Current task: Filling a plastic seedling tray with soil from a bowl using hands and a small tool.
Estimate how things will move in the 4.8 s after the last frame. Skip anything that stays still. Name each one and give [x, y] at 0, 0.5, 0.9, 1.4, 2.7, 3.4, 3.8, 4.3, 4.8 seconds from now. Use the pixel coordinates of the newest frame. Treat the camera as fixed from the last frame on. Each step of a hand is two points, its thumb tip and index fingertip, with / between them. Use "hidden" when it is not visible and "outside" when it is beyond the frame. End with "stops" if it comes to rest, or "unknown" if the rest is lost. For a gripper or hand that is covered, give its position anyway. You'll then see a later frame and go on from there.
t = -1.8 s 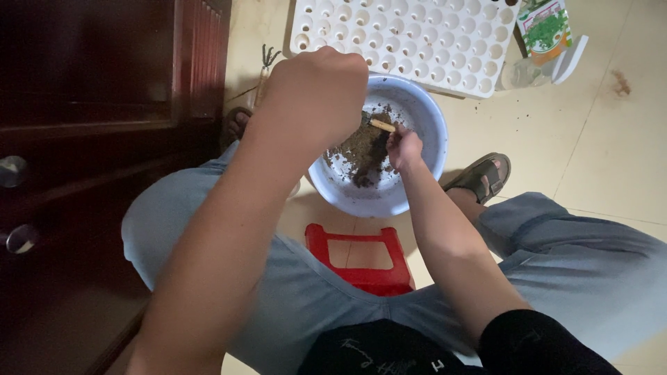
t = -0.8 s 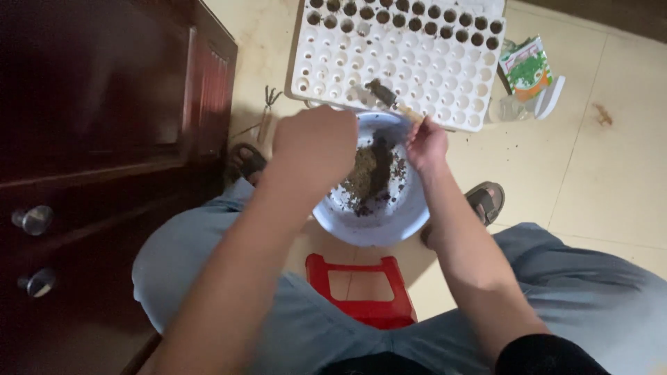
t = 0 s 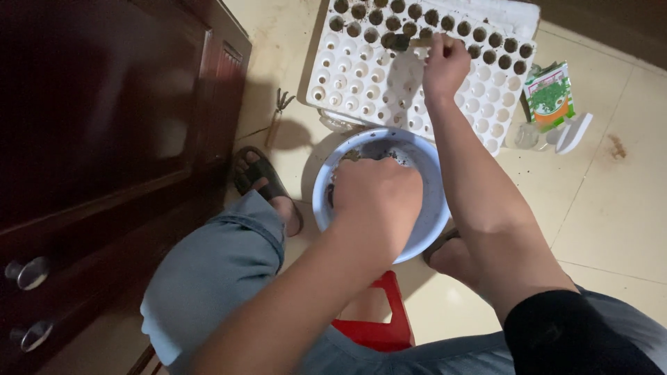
small wooden-handled trowel: [416, 43] [410, 20] [401, 26] [400, 30] [404, 23] [486, 103] [425, 222] [418, 225] [399, 221]
left hand: [386, 194]/[400, 209] [393, 207]/[405, 215] [396, 213]/[410, 216] [395, 217]/[409, 220] [405, 213]/[419, 220] [402, 193]/[398, 197] [356, 224]/[357, 225] [367, 227]/[355, 228] [367, 228]/[357, 226]
right hand: [441, 33]/[430, 48] [421, 4]/[421, 18] [403, 19]/[404, 23] [398, 28]/[401, 24] [409, 19]/[408, 20] [528, 105]/[516, 112] [446, 222]/[439, 225] [433, 230]/[430, 228] [415, 229]/[414, 228]

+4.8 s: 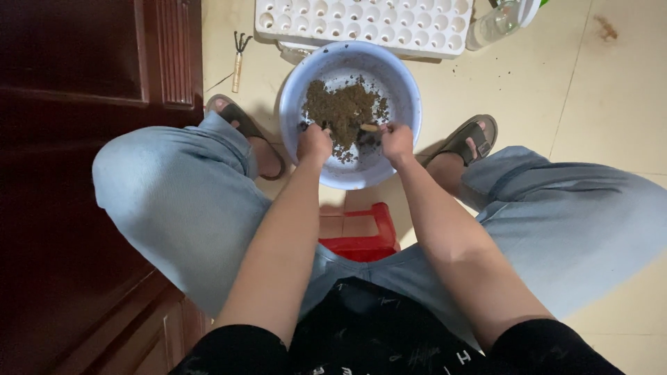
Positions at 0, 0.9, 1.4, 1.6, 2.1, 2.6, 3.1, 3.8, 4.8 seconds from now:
small wooden-handled trowel: [365, 126] [380, 117] [380, 144] [375, 142] [392, 118] [369, 138] [365, 129] [380, 130] [360, 135]
small wooden-handled spade: [326, 129] [319, 133] [323, 148] [326, 144] [325, 135] [314, 133] [318, 129] [312, 124] [329, 115]
left hand: [326, 129]/[319, 133] [323, 137]/[317, 141] [321, 152]/[316, 155] [327, 146]/[321, 149] [327, 132]/[322, 136] [312, 139]/[307, 143] [309, 125]/[309, 131] [309, 131]/[305, 134] [326, 116]/[324, 119]
right hand: [382, 130]/[382, 131] [398, 122]/[395, 128] [399, 143]/[396, 147] [386, 143]/[385, 147] [403, 121]/[400, 121] [379, 140]/[373, 139] [380, 133]/[372, 134] [385, 130]/[383, 135] [379, 141]/[374, 140]

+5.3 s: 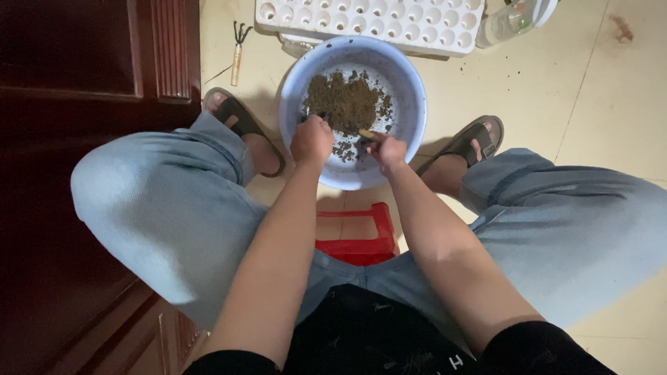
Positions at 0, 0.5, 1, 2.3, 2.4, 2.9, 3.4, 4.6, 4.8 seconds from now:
small wooden-handled trowel: [365, 133] [362, 134] [362, 129] [383, 63] [390, 22] outside outside outside outside
left hand: [325, 123]/[323, 126] [323, 126]/[319, 127] [325, 122]/[320, 124] [330, 102]/[323, 117] [340, 105]/[332, 118] [362, 80]/[359, 106] [347, 78]/[358, 99] [346, 76]/[358, 95] [346, 75]/[360, 93]
right hand: [379, 136]/[376, 137] [382, 135]/[378, 136] [377, 132]/[373, 132] [406, 74]/[398, 73] [416, 35]/[408, 35] outside outside outside outside

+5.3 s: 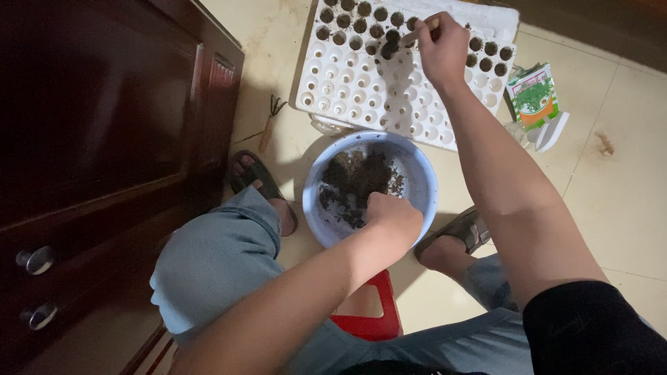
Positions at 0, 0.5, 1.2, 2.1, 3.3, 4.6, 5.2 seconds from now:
small wooden-handled trowel: [407, 40] [408, 42] [412, 40] [446, 171] [361, 197] [382, 205] [369, 201]
left hand: [398, 223]/[405, 232] [395, 224]/[402, 236] [392, 226]/[399, 238] [387, 225]/[389, 228] [325, 207]/[327, 207] [338, 222]/[333, 221] [339, 213]/[337, 209]
right hand: [422, 21]/[421, 31] [418, 34]/[416, 34] [419, 34]/[420, 34] [475, 181]/[466, 181] [369, 204]/[369, 197] [399, 216]/[394, 212] [375, 210]/[376, 206]

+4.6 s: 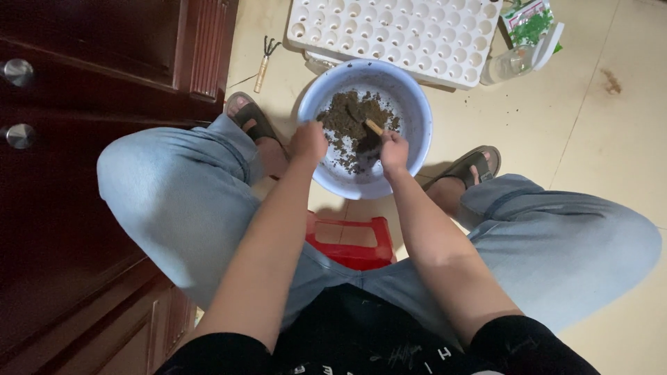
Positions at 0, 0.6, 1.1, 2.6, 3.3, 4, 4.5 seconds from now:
small wooden-handled trowel: [370, 124] [353, 109] [349, 119] [354, 119] [370, 116] outside outside
left hand: [321, 126]/[317, 131] [321, 115]/[321, 117] [321, 116]/[321, 122] [326, 117]/[325, 113] [325, 111]/[324, 118] [384, 116]/[383, 130] [374, 104]/[382, 112]
right hand: [387, 134]/[383, 133] [359, 117]/[360, 116] [360, 122]/[360, 123] [369, 126]/[366, 125] [389, 128]/[385, 125] outside outside

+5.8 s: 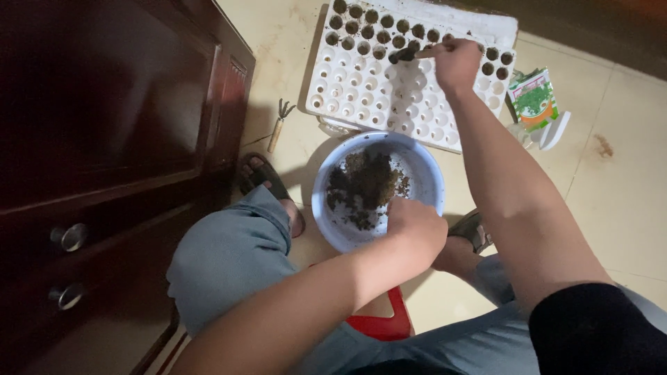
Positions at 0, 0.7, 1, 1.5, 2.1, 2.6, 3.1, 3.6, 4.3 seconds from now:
small wooden-handled trowel: [421, 54] [418, 185] [388, 215] [407, 233] [390, 226] [389, 226] [382, 219] [385, 217] [386, 224]
small wooden-handled spade: hidden hidden hidden [352, 251] [351, 231] [349, 216] [359, 227] [359, 226] [361, 238]
left hand: [417, 243]/[421, 240] [371, 207]/[367, 199] [340, 215]/[336, 214] [345, 263]/[344, 262] [346, 252]/[342, 253] [348, 220]/[345, 223] [354, 233]/[353, 231] [360, 230]/[352, 233] [362, 240]/[356, 242]
right hand: [440, 52]/[434, 52] [433, 197]/[429, 199] [395, 233]/[396, 225] [411, 241]/[417, 244] [394, 241]/[403, 238] [395, 236]/[399, 239] [391, 238]/[386, 225] [402, 226]/[400, 223] [402, 234]/[398, 230]

